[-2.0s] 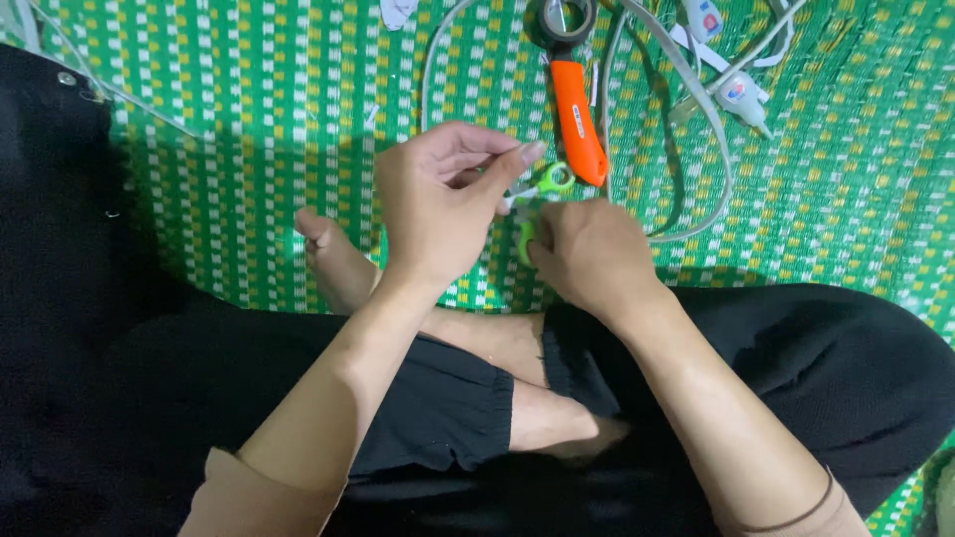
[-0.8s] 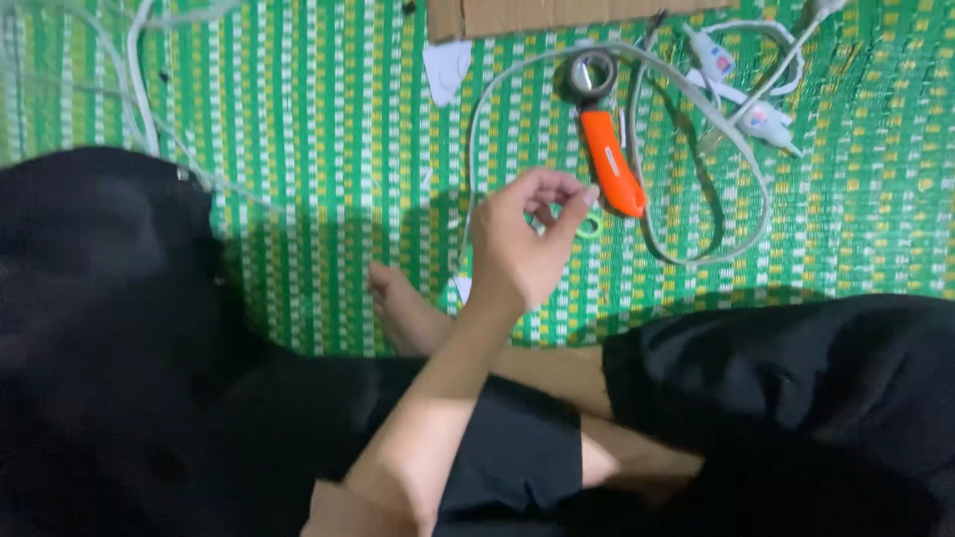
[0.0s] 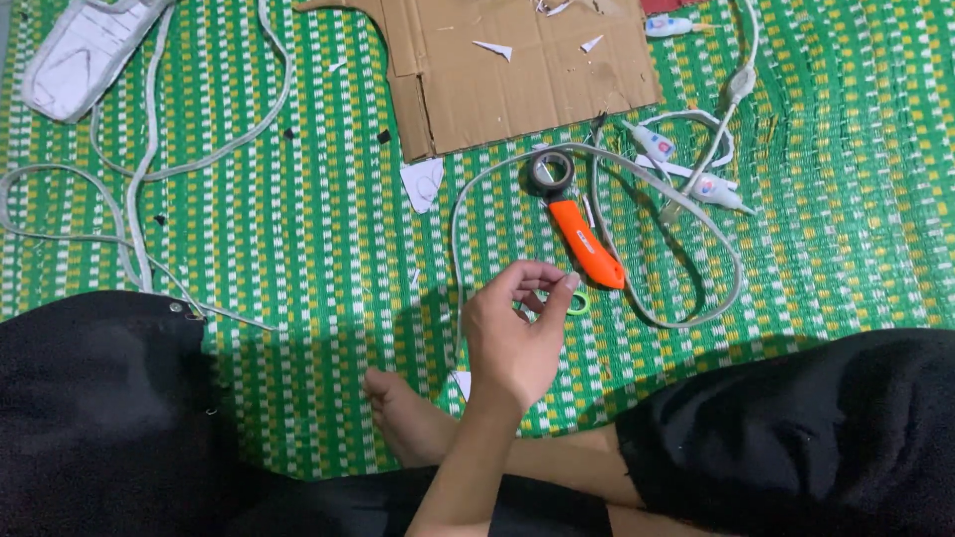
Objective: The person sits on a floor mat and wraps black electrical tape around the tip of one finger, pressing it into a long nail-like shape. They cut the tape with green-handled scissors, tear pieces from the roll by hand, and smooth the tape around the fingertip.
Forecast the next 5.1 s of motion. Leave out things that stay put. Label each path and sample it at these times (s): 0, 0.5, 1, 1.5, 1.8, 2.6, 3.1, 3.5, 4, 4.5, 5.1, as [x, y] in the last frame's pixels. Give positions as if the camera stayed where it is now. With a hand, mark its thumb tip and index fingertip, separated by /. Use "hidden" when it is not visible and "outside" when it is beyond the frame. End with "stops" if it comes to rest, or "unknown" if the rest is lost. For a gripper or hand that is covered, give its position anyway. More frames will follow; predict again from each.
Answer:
roll of black electrical tape: [551, 170] [551, 170] [551, 170] [551, 170] [551, 170] [551, 170] [560, 256] [555, 271] [554, 293] [511, 303] [519, 298]
left hand: [574, 281]/[565, 286] [569, 286]/[562, 292] [555, 299]/[546, 301] [515, 281]/[516, 281] [483, 294]/[503, 304] [455, 295]/[474, 311] [504, 296]/[535, 300] [504, 310]/[511, 308] [548, 323]/[516, 268] [495, 302]/[516, 295] [522, 319]/[515, 284]

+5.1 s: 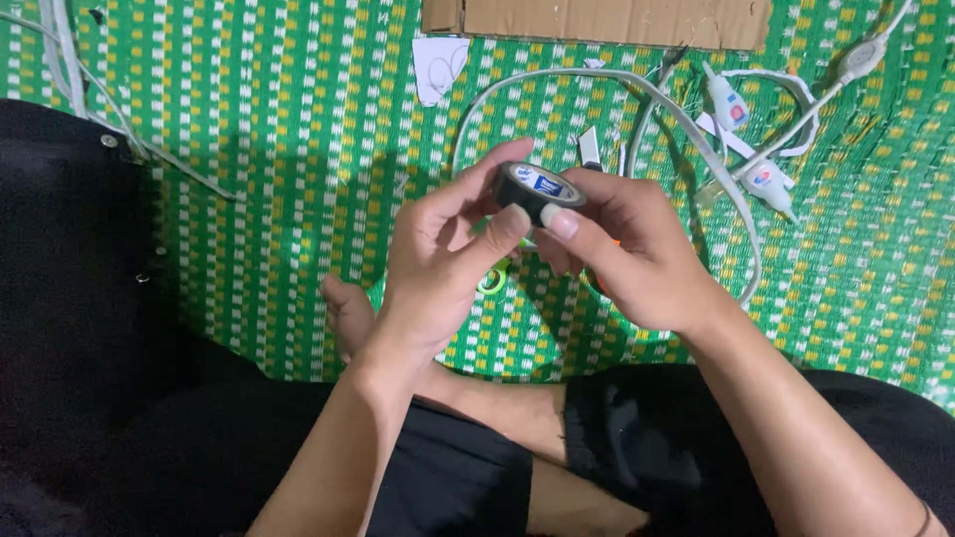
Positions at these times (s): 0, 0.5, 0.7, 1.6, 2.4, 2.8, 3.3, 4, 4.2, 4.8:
roll of black electrical tape: hidden hidden hidden hidden hidden [570, 183] [555, 203] [514, 208] [517, 206] [487, 222]
left hand: [524, 219]/[526, 170] [503, 210]/[518, 172] [518, 218]/[537, 184] [507, 202]/[520, 179] [537, 246]/[551, 227] [519, 230]/[538, 202] [497, 224]/[519, 219] [448, 179]/[517, 214] [435, 163]/[516, 182] [424, 164]/[520, 200]
right hand: [556, 220]/[532, 226] [593, 163]/[530, 158] [595, 160]/[525, 176] [575, 190]/[532, 180] [570, 202]/[530, 182] [569, 202]/[540, 170] [574, 200]/[544, 216] [550, 253]/[515, 205] [531, 249]/[520, 231] [488, 278]/[506, 204]

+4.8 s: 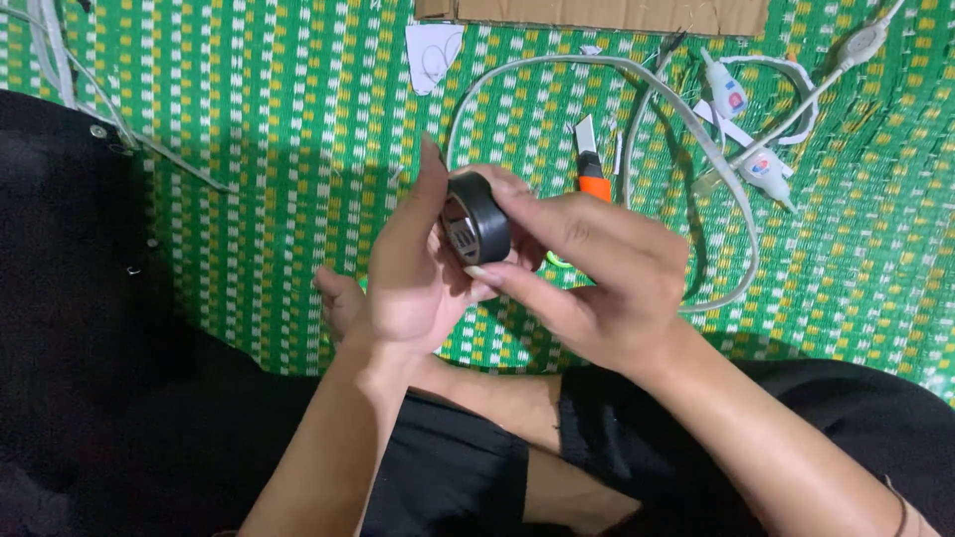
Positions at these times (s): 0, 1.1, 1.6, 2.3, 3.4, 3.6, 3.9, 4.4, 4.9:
roll of black electrical tape: [475, 219] [473, 219] [471, 212] [485, 220] [485, 217] [484, 218] [483, 214] [496, 224] [480, 210]
left hand: [414, 149]/[516, 188] [416, 148]/[513, 188] [409, 146]/[505, 179] [453, 140]/[484, 221] [453, 143]/[475, 223] [457, 144]/[468, 222] [456, 143]/[482, 212] [475, 158]/[503, 221] [443, 153]/[496, 198]
right hand: [482, 269]/[501, 192] [507, 236]/[513, 232] [510, 232]/[514, 199] [522, 224]/[530, 234] [498, 239]/[534, 215] [505, 224]/[511, 220] [519, 224]/[507, 217] [527, 242]/[534, 241] [503, 215]/[517, 188]

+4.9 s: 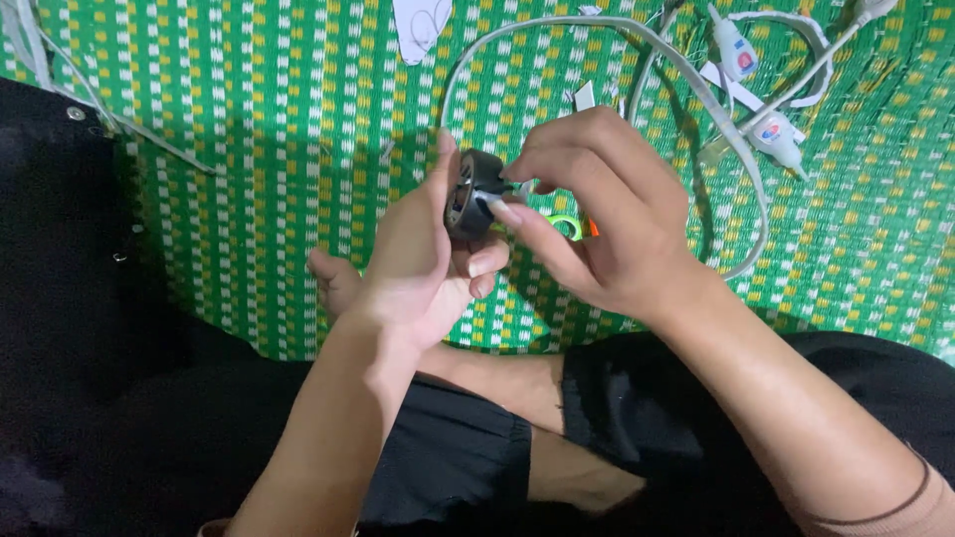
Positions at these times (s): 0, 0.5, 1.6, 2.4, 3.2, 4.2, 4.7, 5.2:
roll of black electrical tape: [475, 195] [485, 200] [506, 205] [519, 201] [523, 237] [506, 257] hidden [802, 465]
green-handled scissors: [540, 212] [540, 212] [540, 212] [540, 212] [540, 212] [509, 225] [684, 316] [889, 344]
left hand: [435, 134]/[492, 181] [449, 139]/[498, 187] [470, 158]/[492, 212] [475, 149]/[503, 165] [529, 214]/[534, 202] [481, 211]/[495, 171] [474, 380]/[487, 332] [778, 295]/[799, 277]
right hand: [499, 201]/[513, 171] [511, 184]/[525, 179] [534, 173]/[545, 184] [551, 147]/[560, 180] [551, 179]/[559, 209] [525, 219]/[538, 190] [634, 328]/[650, 301] [854, 413]/[848, 351]

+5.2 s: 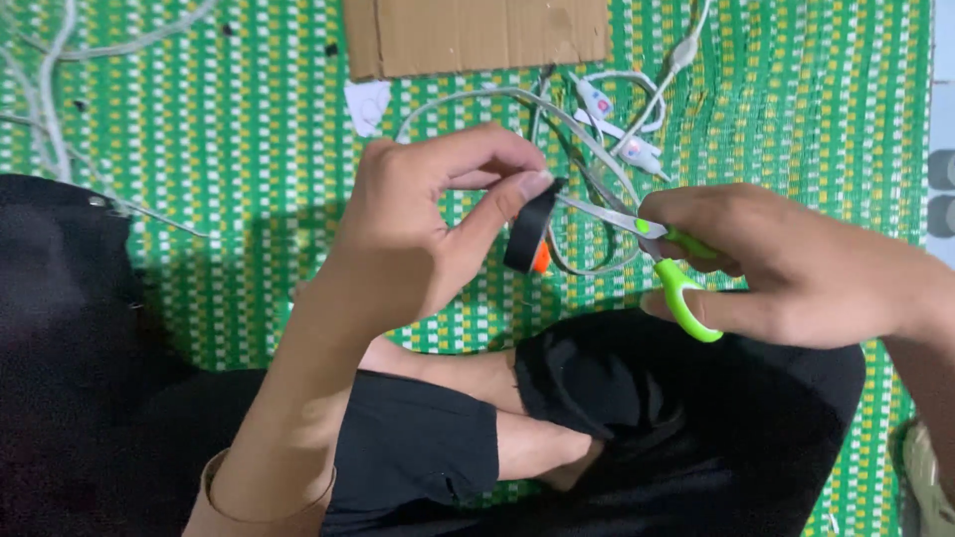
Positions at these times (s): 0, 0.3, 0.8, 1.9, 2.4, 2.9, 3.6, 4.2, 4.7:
roll of black electrical tape: [530, 234] [542, 205] [534, 202] [520, 533] outside stops
green-handled scissors: [651, 239] [636, 230] [603, 226] [594, 373] [559, 423] [510, 232] [482, 230] [479, 392] [479, 392]
small piece of black tape: hidden hidden hidden hidden hidden [467, 300] [504, 336] [510, 413] [511, 397]
left hand: [538, 192]/[543, 181] [552, 182]/[558, 175] [548, 184]/[551, 171] [543, 344]/[550, 335] [524, 350]/[533, 349] [357, 304]/[458, 285] [346, 351]/[496, 321] [317, 468]/[506, 441] [312, 469]/[501, 390]
right hand: [679, 307]/[668, 271] [672, 293]/[670, 278] [636, 290]/[656, 286] [615, 430]/[657, 425] [587, 442]/[610, 414] [534, 260]/[538, 245] [493, 263]/[485, 249] [543, 383]/[543, 376] [541, 398]/[545, 389]

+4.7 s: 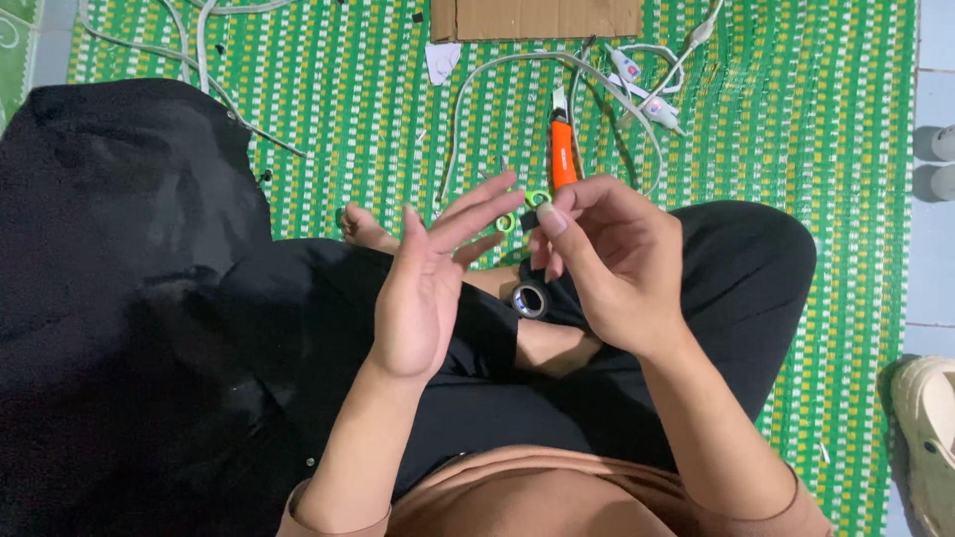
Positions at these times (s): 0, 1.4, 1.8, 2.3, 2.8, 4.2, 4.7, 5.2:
roll of black electrical tape: [528, 300] [528, 300] [528, 300] [528, 300] [528, 300] [511, 253] [501, 201] [508, 36]
left hand: [411, 211]/[524, 204] [367, 202]/[501, 220] [358, 207]/[519, 235] [369, 207]/[533, 230] [397, 208]/[539, 235] [430, 211]/[437, 224] [508, 203]/[497, 194] [486, 66]/[509, 65]
right hand: [550, 219]/[552, 213] [515, 254]/[554, 162] [527, 232]/[526, 206] [527, 235]/[528, 213] [528, 233]/[513, 215] [520, 254]/[516, 242] [516, 201]/[514, 185] [522, 95]/[521, 82]

